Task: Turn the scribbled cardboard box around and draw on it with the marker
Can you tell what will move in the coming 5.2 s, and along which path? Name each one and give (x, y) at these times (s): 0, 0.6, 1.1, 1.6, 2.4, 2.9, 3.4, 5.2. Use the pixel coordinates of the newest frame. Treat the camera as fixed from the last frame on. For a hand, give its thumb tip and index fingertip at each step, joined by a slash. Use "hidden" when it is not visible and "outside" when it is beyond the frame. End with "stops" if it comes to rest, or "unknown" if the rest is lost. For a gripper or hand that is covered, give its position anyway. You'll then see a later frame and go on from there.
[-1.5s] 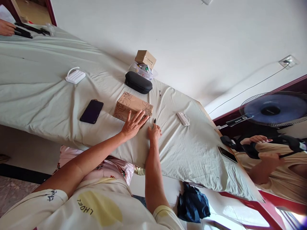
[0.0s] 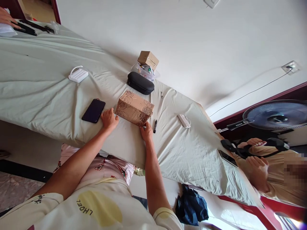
scribbled cardboard box: (135, 109) (137, 108) (136, 107) (133, 110) (137, 111) (137, 111) (139, 110) (141, 112)
left hand: (116, 115)/(113, 108) (128, 120)/(118, 109) (128, 117)/(116, 106) (127, 118)/(126, 108) (130, 124)/(133, 115) (129, 122)/(131, 112) (129, 120)/(127, 111) (132, 118)/(134, 114)
right hand: (141, 127)/(142, 122) (141, 123)/(149, 118) (141, 121)/(148, 118) (138, 124)/(137, 123) (148, 121)/(146, 119) (151, 122)/(149, 119) unknown

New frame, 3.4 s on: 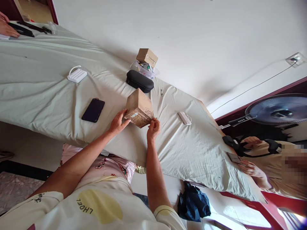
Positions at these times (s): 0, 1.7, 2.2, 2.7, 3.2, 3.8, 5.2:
scribbled cardboard box: (139, 108) (141, 110) (140, 109) (142, 110) (142, 113) (137, 108) (135, 109)
left hand: (129, 119)/(127, 110) (132, 116)/(134, 112) (136, 120)/(129, 105) (133, 122)/(131, 106) (128, 123)/(128, 107) (120, 118)/(118, 104) (120, 117)/(118, 109)

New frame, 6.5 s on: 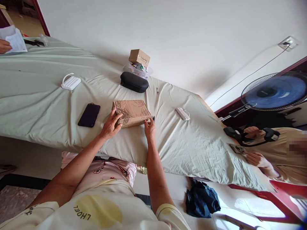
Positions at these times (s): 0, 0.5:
left hand: (121, 124)/(122, 114) (119, 124)/(114, 109)

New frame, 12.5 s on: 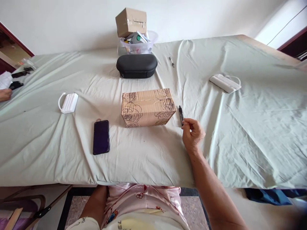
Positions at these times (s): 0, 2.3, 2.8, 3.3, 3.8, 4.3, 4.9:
right hand: (186, 122)/(183, 120) (201, 156)/(197, 150) (202, 156)/(197, 150) (210, 148)/(207, 140) (145, 108)/(153, 102) (160, 121)/(163, 118) (172, 124)/(177, 114)

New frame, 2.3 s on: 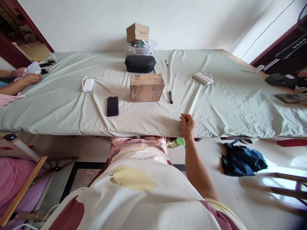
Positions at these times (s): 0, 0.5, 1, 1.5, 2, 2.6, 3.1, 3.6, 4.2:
scribbled cardboard box: (147, 88) (147, 88) (147, 88) (146, 85) (148, 90) (147, 90) (145, 94) (153, 93) (148, 91)
right hand: (182, 117)/(180, 115) (182, 117)/(180, 115) (185, 106)/(185, 104) (147, 85)/(152, 82) (157, 101)/(159, 99) (164, 96)/(168, 90) (153, 102)/(152, 100) (157, 101)/(155, 98) (164, 97)/(160, 98)

